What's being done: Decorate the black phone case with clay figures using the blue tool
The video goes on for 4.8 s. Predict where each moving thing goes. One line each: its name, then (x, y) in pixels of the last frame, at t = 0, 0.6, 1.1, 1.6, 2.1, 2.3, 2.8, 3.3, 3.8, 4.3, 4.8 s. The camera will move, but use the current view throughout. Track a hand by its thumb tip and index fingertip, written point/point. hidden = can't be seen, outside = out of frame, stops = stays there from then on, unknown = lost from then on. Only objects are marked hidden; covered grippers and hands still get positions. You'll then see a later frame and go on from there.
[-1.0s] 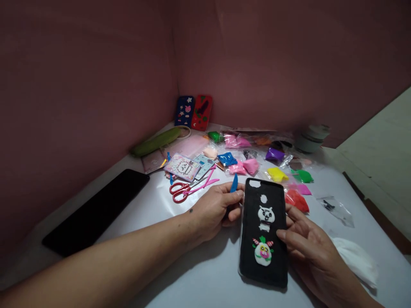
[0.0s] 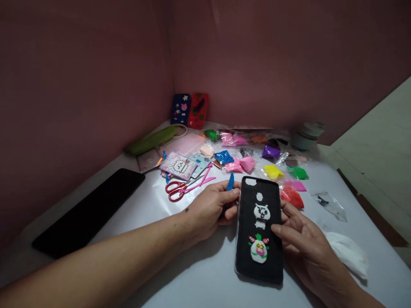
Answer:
black phone case with clay figures: (259, 229) (261, 232) (262, 233) (262, 233) (262, 233) (262, 232) (264, 234) (264, 236) (264, 236) (266, 237) (269, 240)
blue plastic sculpting tool: (229, 187) (231, 188) (232, 189) (232, 189) (232, 189) (232, 189) (239, 203) (242, 203) (241, 202) (219, 179) (241, 200)
left hand: (244, 191)/(251, 194) (247, 192)/(252, 196) (249, 193)/(254, 193) (249, 193)/(255, 193) (247, 193)/(254, 194) (247, 193)/(254, 195) (267, 222)/(253, 192) (264, 224)/(255, 196) (263, 220)/(254, 196) (227, 163)/(236, 183) (257, 205)/(254, 214)
right hand: (269, 220)/(265, 198) (269, 218)/(264, 199) (268, 217)/(262, 198) (268, 217)/(263, 197) (270, 219)/(262, 197) (273, 222)/(262, 197) (270, 222)/(265, 199) (268, 223)/(264, 200) (269, 222)/(264, 199) (274, 226)/(265, 202) (276, 228)/(265, 202)

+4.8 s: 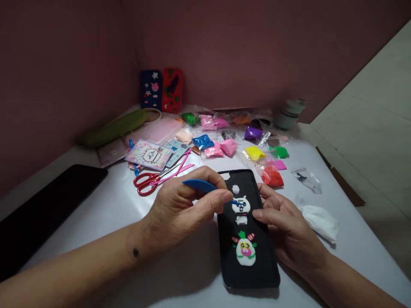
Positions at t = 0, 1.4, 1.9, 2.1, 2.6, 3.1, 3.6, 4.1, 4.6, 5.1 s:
blue plastic sculpting tool: (211, 188) (218, 207) (217, 208) (217, 208) (217, 207) (216, 207) (216, 207) (218, 208) stops
left hand: (229, 191)/(226, 202) (234, 210)/(234, 221) (231, 213)/(234, 219) (231, 214)/(234, 219) (230, 210)/(232, 219) (230, 213)/(232, 221) (231, 211)/(233, 221) (233, 212)/(232, 222) stops

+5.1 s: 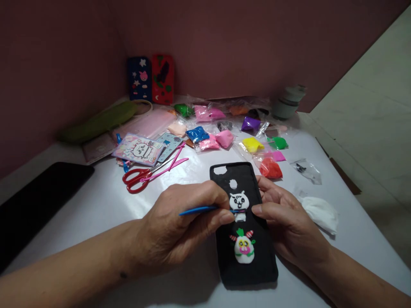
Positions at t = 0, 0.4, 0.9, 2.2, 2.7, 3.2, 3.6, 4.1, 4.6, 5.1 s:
black phone case with clay figures: (241, 222) (241, 221) (241, 222) (241, 222) (241, 221) (240, 221) (239, 224) (233, 219) stops
blue plastic sculpting tool: (211, 208) (211, 209) (210, 208) (211, 209) (206, 201) (181, 161) (201, 176) (196, 175) stops
left hand: (226, 212)/(227, 222) (227, 212)/(228, 222) (226, 212)/(227, 221) (228, 212)/(229, 222) (224, 202)/(224, 212) (198, 159)/(199, 181) (219, 176)/(208, 192) (216, 176)/(203, 189) stops

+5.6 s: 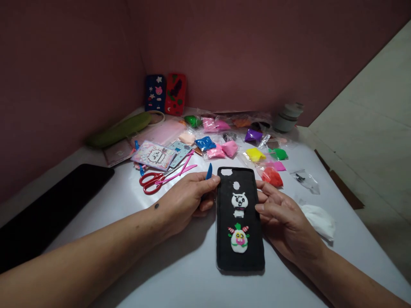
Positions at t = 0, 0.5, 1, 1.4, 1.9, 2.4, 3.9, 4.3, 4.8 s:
black phone case with clay figures: (239, 218) (243, 220) (244, 220) (244, 221) (243, 217) (245, 213) stops
blue plastic sculpting tool: (208, 177) (210, 180) (211, 181) (210, 182) (208, 179) (199, 174) (218, 194) stops
left hand: (223, 179)/(215, 193) (225, 178)/(218, 200) (227, 180)/(219, 205) (226, 179)/(218, 207) (223, 176)/(215, 208) (211, 163)/(218, 181) (232, 196)/(231, 206) (233, 194)/(228, 218) (232, 194)/(227, 217)
right hand: (253, 206)/(245, 181) (243, 215)/(246, 183) (240, 213)/(244, 184) (246, 212)/(246, 186) (253, 213)/(241, 185) (257, 213)/(244, 181) stops

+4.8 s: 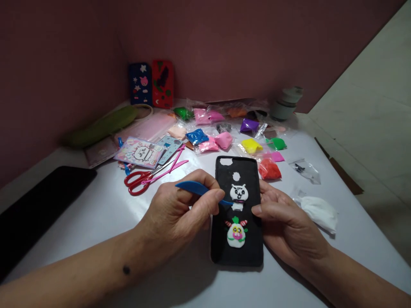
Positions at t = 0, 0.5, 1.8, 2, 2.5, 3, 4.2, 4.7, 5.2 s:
black phone case with clay figures: (237, 210) (237, 211) (237, 211) (237, 211) (237, 211) (237, 211) (238, 214) (238, 216) (237, 219)
blue plastic sculpting tool: (204, 191) (205, 193) (206, 196) (206, 194) (208, 197) (207, 195) (191, 181) (190, 167) (195, 171)
left hand: (221, 193)/(216, 220) (222, 193)/(220, 212) (225, 194)/(224, 208) (224, 196)/(223, 209) (226, 197)/(224, 210) (226, 194)/(223, 211) (204, 161)/(204, 185) (205, 165)/(210, 176) (212, 171)/(196, 189)
right hand: (252, 211)/(238, 175) (252, 211)/(238, 176) (251, 210)/(238, 175) (252, 212)/(239, 177) (251, 212)/(240, 181) (250, 211)/(238, 179) (251, 213)/(234, 180) (251, 214)/(234, 182) (249, 216)/(231, 183)

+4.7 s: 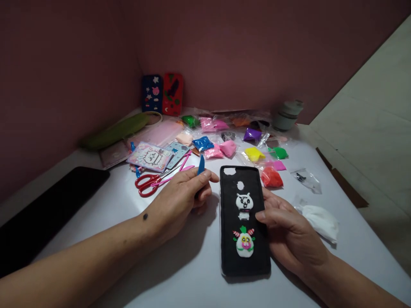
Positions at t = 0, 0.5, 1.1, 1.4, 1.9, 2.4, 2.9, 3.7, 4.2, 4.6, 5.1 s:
black phone case with clay figures: (244, 220) (243, 222) (241, 221) (240, 221) (243, 214) stops
blue plastic sculpting tool: (200, 172) (204, 176) (203, 175) (202, 175) (186, 172) (212, 203) (214, 205) stops
left hand: (213, 171)/(217, 181) (220, 176)/(205, 192) (218, 175)/(204, 191) (219, 175)/(205, 193) (202, 155)/(216, 172) (227, 202)/(228, 212) (229, 203)/(229, 212) (231, 205)/(230, 213) stops
right hand: (256, 218)/(240, 187) (255, 220)/(237, 188) (254, 213)/(240, 186) (255, 215)/(242, 188) (262, 212)/(251, 182) (262, 208)/(255, 179) (262, 208)/(255, 184) stops

